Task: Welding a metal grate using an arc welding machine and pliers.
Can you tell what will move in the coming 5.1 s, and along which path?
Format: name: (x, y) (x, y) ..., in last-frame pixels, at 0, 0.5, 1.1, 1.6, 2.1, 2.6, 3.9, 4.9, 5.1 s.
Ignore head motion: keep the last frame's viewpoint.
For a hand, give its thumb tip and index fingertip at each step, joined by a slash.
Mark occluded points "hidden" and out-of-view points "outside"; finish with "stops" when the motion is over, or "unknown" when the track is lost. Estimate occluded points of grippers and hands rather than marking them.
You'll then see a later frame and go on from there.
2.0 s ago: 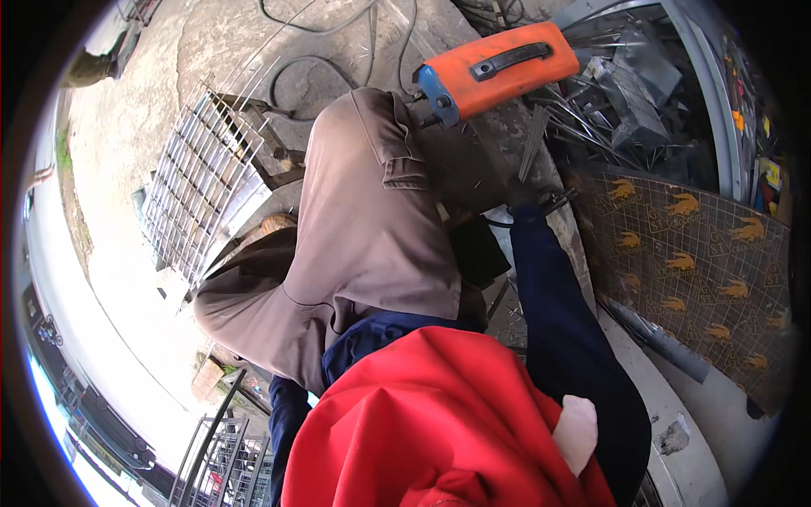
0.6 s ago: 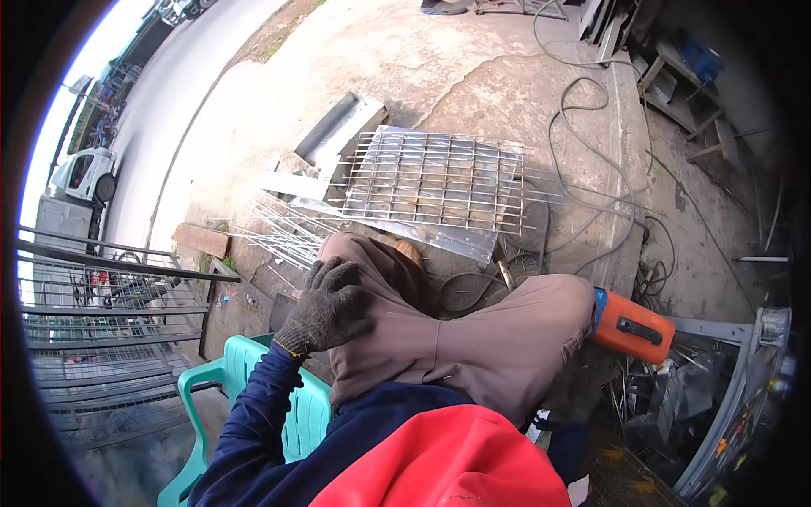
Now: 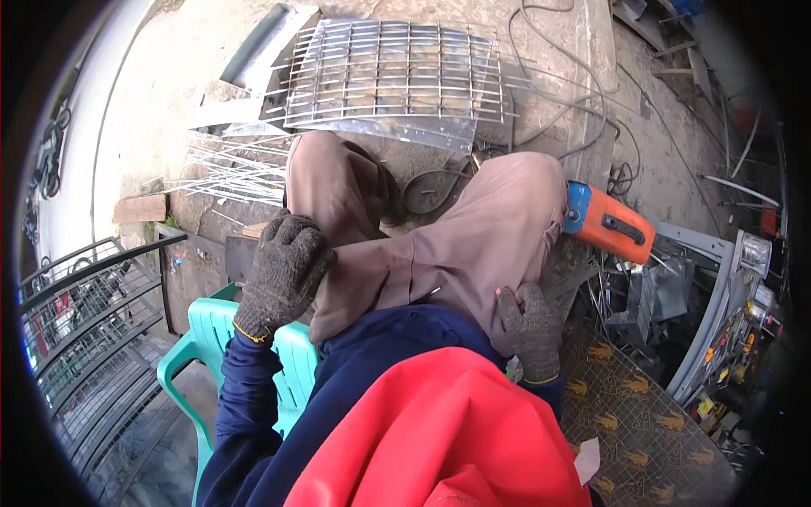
metal wire grate: (393, 72) (393, 72) (393, 72) (389, 85) (388, 82) (386, 84) (422, 52) stops
left hand: (326, 265)/(320, 251) (271, 170)/(271, 149) (252, 134)/(287, 132) (252, 116)/(277, 113) (252, 122)/(276, 116) (252, 123)/(272, 111) (307, 102)/(343, 98) (259, 79)/(264, 86) (250, 87)/(258, 92)
right hand: (505, 302)/(513, 303) (544, 321)/(543, 312) (528, 115)/(521, 130) (476, 111)/(480, 109) (477, 142)/(478, 141) (481, 128)/(485, 120) (614, 192)/(612, 185) (572, 300)/(570, 303) (532, 293)/(530, 298)

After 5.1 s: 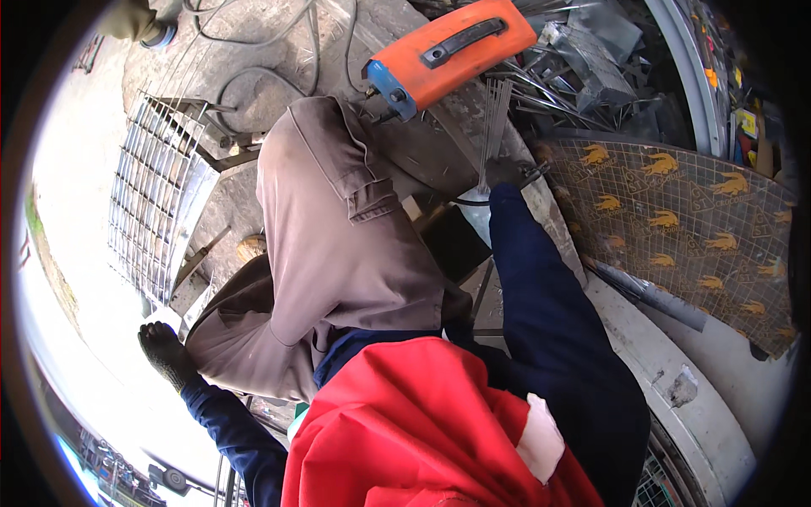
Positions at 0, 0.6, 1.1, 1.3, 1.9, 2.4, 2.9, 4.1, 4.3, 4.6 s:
black electrode holder: (532, 174) (532, 174) (532, 174) (532, 174) (532, 174) (532, 174) (536, 186) (477, 129) (485, 131) (482, 135)
thin welding rod: hidden hidden hidden hidden hidden (463, 120) (412, 130) (364, 88) (382, 98) (372, 94)
left hand: (147, 327)/(153, 323) (138, 319)/(146, 317) (139, 322)/(147, 324) (139, 320)/(146, 319) (143, 321)/(147, 315) (462, 182)/(463, 164) (465, 135)/(465, 124) (443, 136)/(444, 125) (456, 147)/(454, 136) (447, 142)/(449, 134)
right hand: (491, 160)/(496, 164) (484, 154)/(492, 157) (482, 150)/(488, 154) (489, 152)/(496, 155) (468, 154)/(473, 155) (496, 185)/(492, 188) (514, 196)/(514, 204) (462, 196)/(497, 143) (444, 192)/(490, 129) (448, 188)/(491, 130)

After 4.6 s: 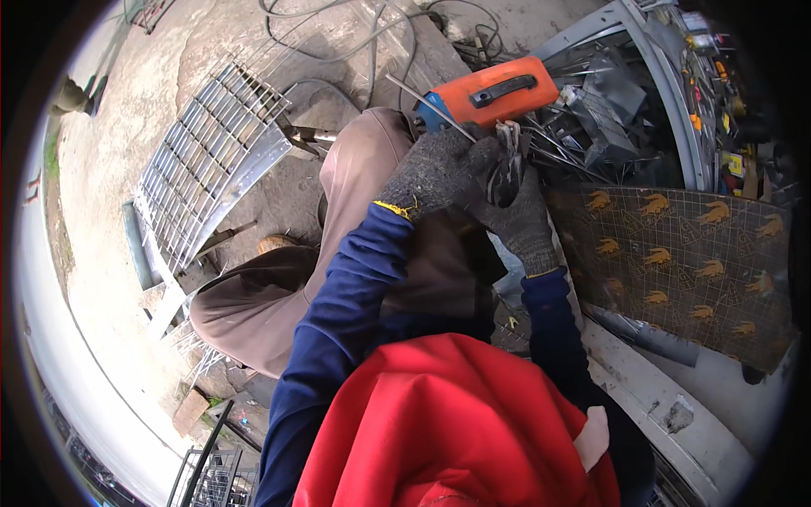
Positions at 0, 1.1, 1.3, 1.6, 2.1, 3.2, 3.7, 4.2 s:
black electrode holder: (508, 160) (514, 200) (498, 211) (482, 206) (468, 187) (464, 172) stops
thin welding rod: (437, 112) (426, 78) (430, 86) (401, 92) stops
left hand: (489, 154)/(487, 152) (441, 72)/(438, 80) (434, 57)/(435, 69) (395, 50)/(414, 58) (392, 52)/(402, 52) (399, 57)/(405, 57) (404, 62)/(407, 64) (400, 58)/(409, 62)
right hand: (477, 201)/(513, 159) (484, 227)/(530, 188) (470, 243)/(516, 196) (461, 233)/(506, 182) (452, 220)/(493, 164) (447, 211)/(491, 150) stops

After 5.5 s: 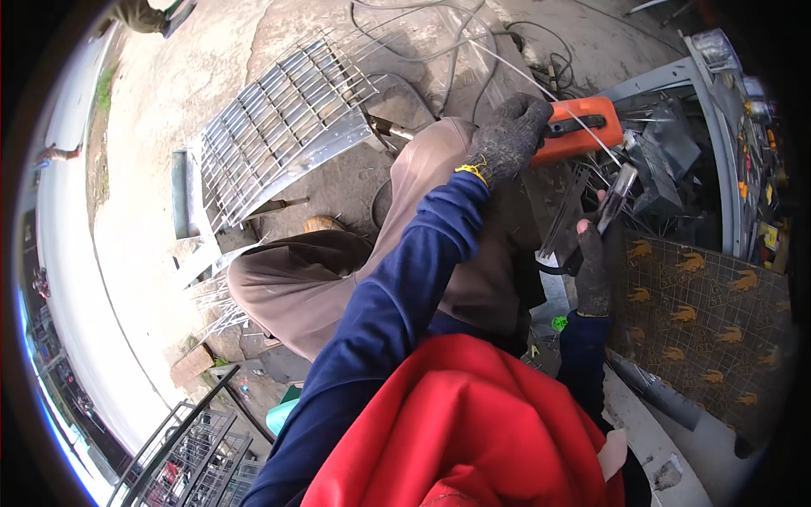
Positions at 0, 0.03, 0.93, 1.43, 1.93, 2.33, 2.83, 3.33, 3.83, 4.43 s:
black electrode holder: (613, 203) (613, 205) (519, 143) (522, 139) (523, 141) (532, 139) (535, 126) (533, 113) (532, 109) (529, 120)
thin welding rod: (553, 98) (557, 102) (438, 84) (438, 83) (433, 86) (441, 81) (437, 76) (431, 68) (442, 70) (433, 74)
left hand: (536, 114)/(533, 113) (543, 119)/(538, 120) (221, 261)/(219, 259) (222, 258)/(219, 257) (226, 254)/(223, 252) unknown
right hand: (569, 220)/(593, 192) (576, 221)/(597, 196) (519, 153)/(512, 139) (524, 144)/(524, 126) (524, 147)/(522, 131) (532, 145)/(523, 135) (537, 123)/(520, 120) (534, 111)/(516, 110) (535, 111)/(515, 111) (530, 118)/(513, 117)

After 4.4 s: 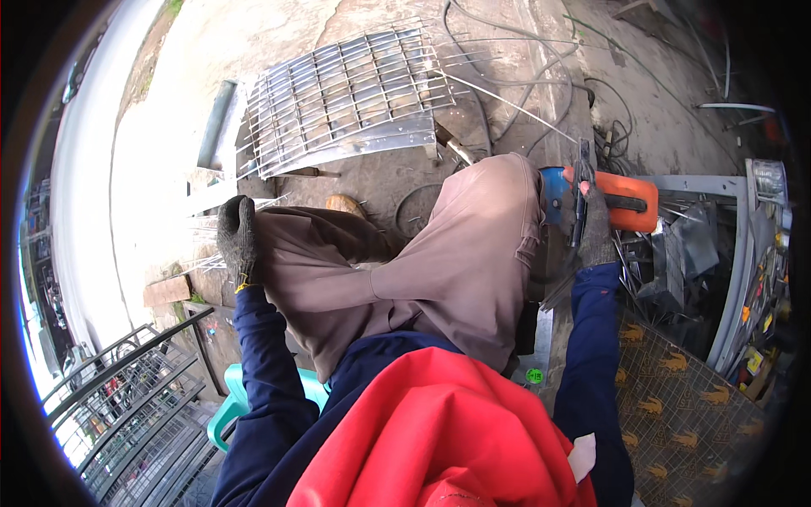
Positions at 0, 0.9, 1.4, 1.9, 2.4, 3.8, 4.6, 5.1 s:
metal wire grate: (345, 96) (345, 96) (345, 96) (345, 96) (341, 101) (344, 105) (330, 94) (328, 89)
black electrode holder: (583, 184) (584, 185) (612, 215) (500, 290) (489, 276) (460, 284) (450, 236) (605, 291)
thin welding rod: (512, 105) (522, 111) (576, 123) (437, 175) (439, 161) (413, 186) (413, 142) (638, 218)
left hand: (246, 201)/(244, 199) (248, 202)/(246, 198) (222, 198)/(228, 195) (227, 174)/(242, 185) (244, 168)/(251, 172) (246, 165)/(252, 170) (251, 179)/(253, 157) (252, 159)/(257, 164)
right hand: (586, 183)/(569, 174) (588, 186)/(570, 177) (609, 214)/(611, 204) (498, 319)/(528, 263) (480, 304)/(522, 243) (472, 300)/(492, 256) (452, 266)/(506, 236) (565, 290)/(605, 287)

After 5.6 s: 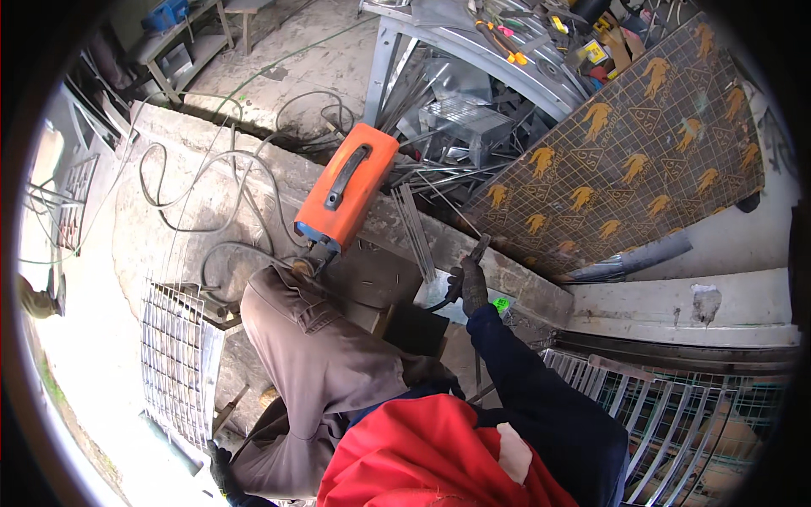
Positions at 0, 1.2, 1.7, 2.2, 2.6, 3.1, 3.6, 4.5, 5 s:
metal wire grate: (174, 361) (171, 370) (165, 359) (166, 372) (182, 356) (181, 358) (176, 361) (176, 382) (178, 397)
black electrode holder: (470, 264) (444, 243) (444, 249) (443, 246) (443, 246) hidden hidden hidden hidden
thin welding rod: (449, 203) (427, 206) hidden hidden hidden hidden hidden hidden hidden
yellow-handled pliers: (502, 43) (502, 43) (502, 43) (502, 43) (502, 43) (496, 46) (212, 386) (232, 394) (221, 408)
left hand: (208, 451)/(210, 448) (208, 448)/(208, 445) (204, 450)/(207, 446) (198, 447)/(209, 447) (209, 447)/(223, 451) (203, 442)/(224, 448) (196, 432)/(212, 446) (197, 448)/(205, 451) (261, 402)/(222, 407)
right hand: (464, 257)/(459, 261) (431, 253)/(435, 256) (431, 289)/(437, 278) (509, 229)/(507, 232) (490, 49)/(505, 38) (498, 39)/(508, 19) (271, 375)/(266, 362) (263, 398)/(262, 391) (237, 388)/(223, 373)

